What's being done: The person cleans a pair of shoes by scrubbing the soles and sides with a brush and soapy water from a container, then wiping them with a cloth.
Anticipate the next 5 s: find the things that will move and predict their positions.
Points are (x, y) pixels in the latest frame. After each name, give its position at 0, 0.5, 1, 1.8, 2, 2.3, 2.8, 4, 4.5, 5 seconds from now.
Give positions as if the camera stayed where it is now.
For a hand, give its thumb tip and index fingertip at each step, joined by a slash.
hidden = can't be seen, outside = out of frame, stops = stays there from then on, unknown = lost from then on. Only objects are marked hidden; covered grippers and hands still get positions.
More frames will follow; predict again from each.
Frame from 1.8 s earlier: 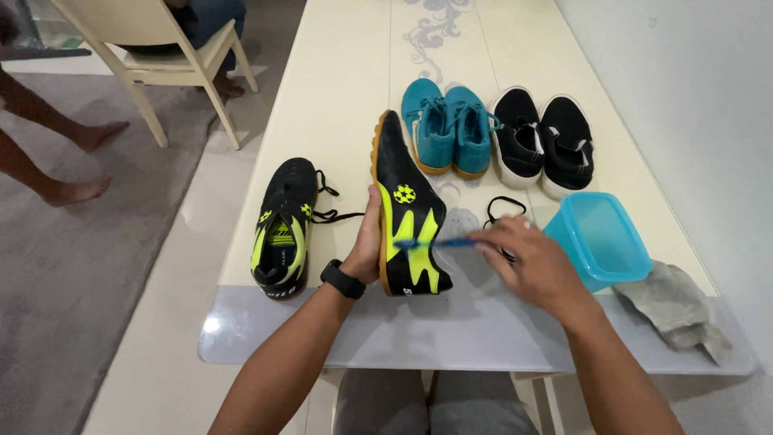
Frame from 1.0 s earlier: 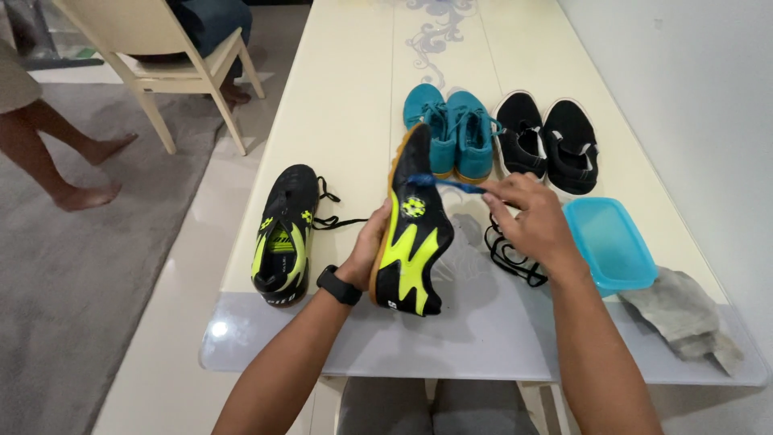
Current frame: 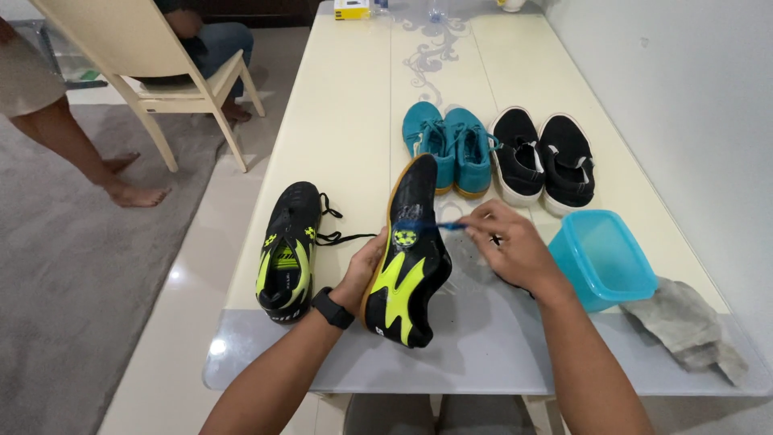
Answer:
black and neon yellow soccer shoe: (408, 251) (400, 236) (394, 232) (407, 254) (410, 260) stops
blue toothbrush: (446, 226) (434, 256) (438, 253) (451, 226) (460, 211) (461, 204) (463, 208) (471, 196) (470, 204) (464, 204)
left hand: (389, 230)/(418, 236) (374, 218)/(382, 217) (368, 212)/(372, 212) (387, 236)/(420, 239) (388, 237)/(420, 239) (394, 230)/(436, 237) (389, 232)/(438, 248) (383, 237)/(417, 242) (393, 234)/(420, 226) (394, 231)/(403, 219)
right hand: (468, 230)/(457, 217) (465, 244)/(449, 235) (465, 246)/(450, 239) (473, 233)/(460, 219) (480, 223)/(469, 207) (481, 217)/(471, 200) (482, 215)/(475, 199) (487, 207)/(481, 193) (489, 213)/(482, 199) (484, 214)/(475, 197)

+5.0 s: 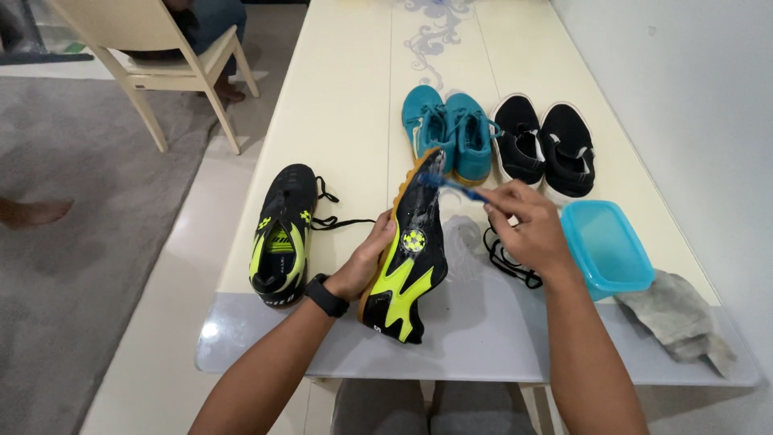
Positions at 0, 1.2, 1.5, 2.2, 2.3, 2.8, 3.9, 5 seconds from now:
black and neon yellow soccer shoe: (408, 250) (406, 243) (405, 242) (403, 242) (406, 243) (401, 242) (397, 234) (392, 226)
blue toothbrush: (467, 192) (456, 201) (454, 198) (447, 208) (458, 193) (456, 203) (448, 222) (450, 221)
left hand: (395, 218)/(404, 206) (396, 219)/(387, 195) (394, 220)/(384, 193) (387, 222)/(389, 199) (387, 223)/(397, 202) (382, 224)/(407, 223) (378, 217)/(403, 210) (371, 208)/(398, 207)
right hand: (487, 203)/(479, 185) (490, 208)/(475, 200) (486, 210)/(468, 195) (478, 212)/(461, 201) (484, 204)/(469, 190) (481, 207)/(469, 195) (476, 221)/(462, 208) (477, 227)/(463, 213)

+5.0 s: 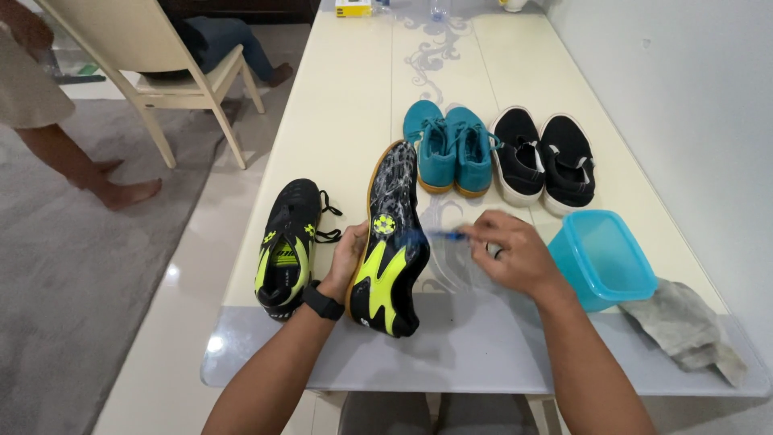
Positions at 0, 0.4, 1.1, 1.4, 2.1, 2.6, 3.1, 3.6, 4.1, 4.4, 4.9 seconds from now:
blue toothbrush: (447, 234) (441, 241) (433, 249) (439, 230) (441, 230) (442, 239) (439, 246) (427, 257) (434, 252) (435, 252) (443, 237)
left hand: (369, 222)/(396, 220) (368, 223)/(385, 210) (372, 219)/(366, 200) (373, 219)/(363, 199) (380, 230)/(370, 203) (379, 230)/(370, 203) (373, 226)/(366, 204) (364, 223)/(363, 212) (379, 212)/(371, 205) stops
right hand: (473, 239)/(459, 226) (465, 245)/(450, 238) (461, 244)/(446, 239) (469, 239)/(452, 228) (476, 232)/(460, 223) (478, 237)/(459, 230) (472, 243)/(458, 241) (451, 257)/(440, 247) (450, 246)/(446, 240) (450, 246)/(446, 238) (456, 243)/(460, 242)

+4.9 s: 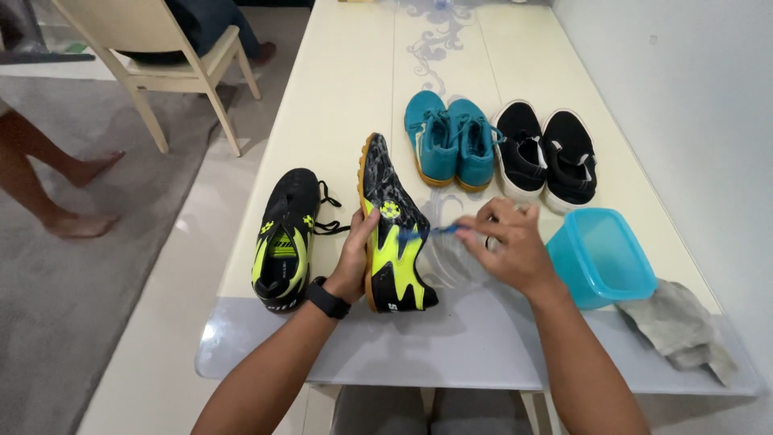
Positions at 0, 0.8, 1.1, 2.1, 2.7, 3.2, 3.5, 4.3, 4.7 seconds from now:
black and neon yellow soccer shoe: (391, 227) (405, 235) (404, 235) (408, 251) (400, 242) (391, 231) (387, 224) (379, 218) (373, 215)
blue toothbrush: (443, 230) (447, 219) (447, 221) (463, 204) (456, 214) (450, 221) (447, 223) (435, 234) (434, 255)
left hand: (381, 204)/(371, 201) (396, 232)/(390, 205) (396, 234)/(388, 203) (390, 246)/(418, 228) (382, 240)/(404, 224) (375, 231)/(391, 207) (371, 226)/(384, 204) (367, 214)/(380, 199) (364, 210)/(358, 201)
right hand: (457, 235)/(461, 235) (461, 221)/(459, 214) (462, 220)/(460, 212) (474, 213)/(473, 202) (469, 221)/(466, 213) (465, 226)/(459, 218) (460, 233)/(456, 223) (451, 237)/(447, 230) (449, 251)/(444, 241)

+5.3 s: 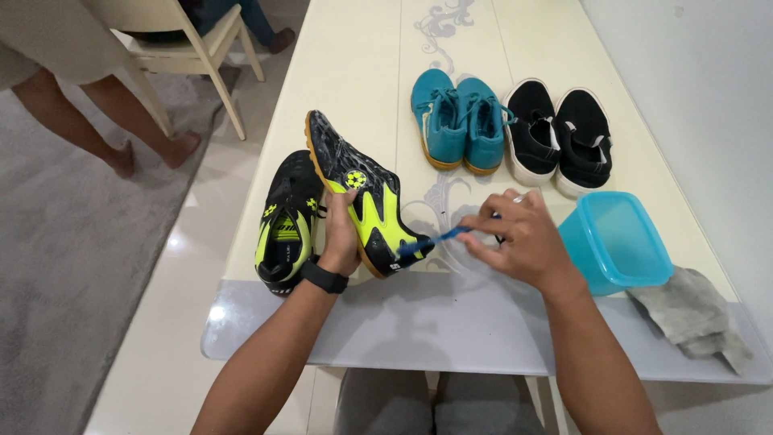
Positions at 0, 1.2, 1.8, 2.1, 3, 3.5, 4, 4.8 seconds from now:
black and neon yellow soccer shoe: (365, 197) (371, 198) (383, 200) (391, 206) (405, 212) (407, 215) (400, 211) (417, 233)
blue toothbrush: (446, 236) (432, 242) (429, 242) (435, 229) (452, 203) (452, 203) (445, 224) (463, 203)
left hand: (352, 190)/(349, 184) (363, 188)/(342, 182) (374, 194)/(354, 184) (377, 190)/(358, 183) (383, 196)/(366, 175) (384, 201)/(368, 178) (375, 195)/(361, 177) (394, 205)/(418, 198)
right hand: (463, 236)/(460, 225) (443, 238)/(442, 230) (441, 240)/(444, 232) (451, 226)/(451, 219) (466, 213)/(468, 205) (467, 209)/(470, 205) (463, 230)/(464, 224) (479, 206)/(471, 197)

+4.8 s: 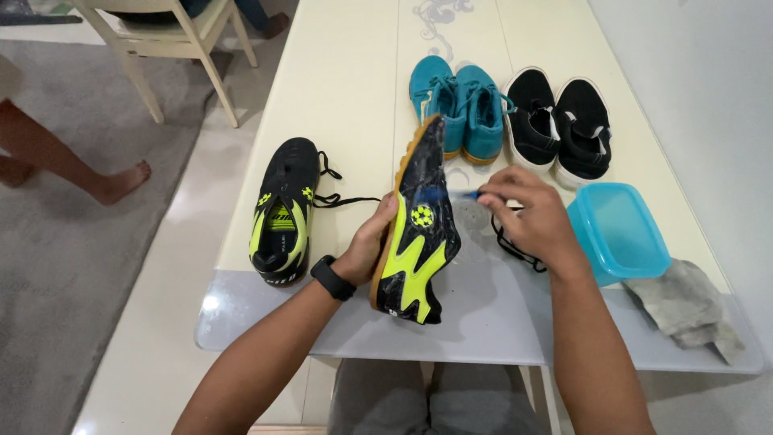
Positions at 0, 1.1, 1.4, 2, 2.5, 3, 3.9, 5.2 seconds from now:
black and neon yellow soccer shoe: (417, 225) (424, 227) (422, 223) (421, 229) (416, 236) (417, 242) (405, 224) (382, 196)
blue toothbrush: (465, 195) (468, 182) (463, 187) (463, 187) (487, 164) (483, 168) (465, 187) (441, 208)
left hand: (394, 196)/(418, 189) (416, 201)/(403, 187) (412, 201)/(396, 186) (407, 203)/(400, 191) (401, 204)/(432, 207) (400, 199)/(452, 214) (383, 192)/(419, 197) (345, 179)/(386, 171)
right hand: (481, 198)/(473, 189) (483, 193)/(474, 179) (482, 197)/(469, 186) (481, 193)/(469, 180) (497, 173)/(493, 155) (492, 173)/(489, 157) (474, 200)/(465, 188) (455, 220)/(439, 207)

